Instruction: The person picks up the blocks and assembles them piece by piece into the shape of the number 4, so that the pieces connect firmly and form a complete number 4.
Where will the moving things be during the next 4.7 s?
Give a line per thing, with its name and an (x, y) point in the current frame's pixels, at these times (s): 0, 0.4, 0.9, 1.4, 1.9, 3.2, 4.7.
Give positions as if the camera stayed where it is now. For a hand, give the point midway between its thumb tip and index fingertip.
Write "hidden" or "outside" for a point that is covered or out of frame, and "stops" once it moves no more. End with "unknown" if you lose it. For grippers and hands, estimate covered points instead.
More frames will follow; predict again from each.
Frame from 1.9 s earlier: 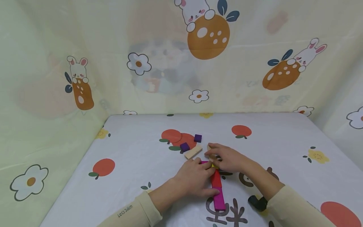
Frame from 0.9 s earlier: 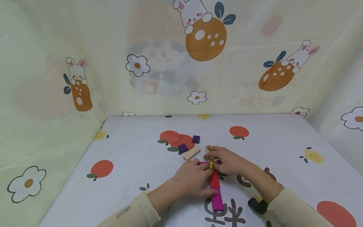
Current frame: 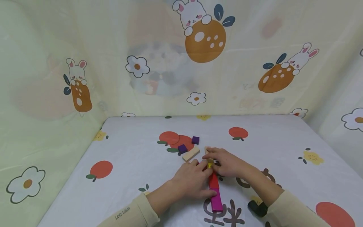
left hand: (220, 180) (218, 180) (219, 181) (218, 178) (214, 168) (208, 160) (196, 157)
right hand: (212, 161) (212, 163) (212, 165) (214, 165) (213, 163) (209, 174) (210, 174)

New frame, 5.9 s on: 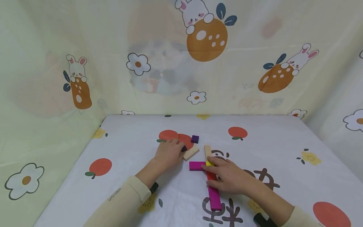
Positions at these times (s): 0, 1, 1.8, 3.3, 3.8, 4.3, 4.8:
small purple cube: (183, 149) (183, 151) (182, 150) (184, 155) (185, 158) (185, 160) (185, 162)
left hand: (188, 150) (187, 150) (187, 149) (190, 155) (190, 158) (191, 160) (191, 161)

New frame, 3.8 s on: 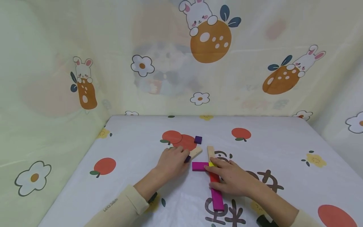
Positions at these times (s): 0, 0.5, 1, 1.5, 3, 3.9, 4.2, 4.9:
left hand: (193, 159) (193, 161) (194, 162) (194, 163) (194, 163) (204, 174) stops

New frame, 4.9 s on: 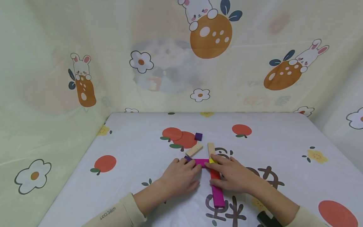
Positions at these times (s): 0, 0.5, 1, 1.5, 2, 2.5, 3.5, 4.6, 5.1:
right hand: (213, 172) (212, 172) (212, 171) (212, 163) (209, 160) (206, 156) (201, 148) (199, 145) (198, 145)

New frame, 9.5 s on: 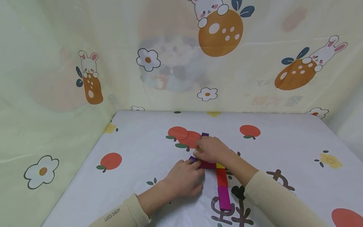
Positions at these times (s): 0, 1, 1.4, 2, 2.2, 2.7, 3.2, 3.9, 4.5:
right hand: (201, 150) (200, 152) (200, 153) (199, 153) (201, 151) (205, 146) (207, 145) (208, 141) (208, 138)

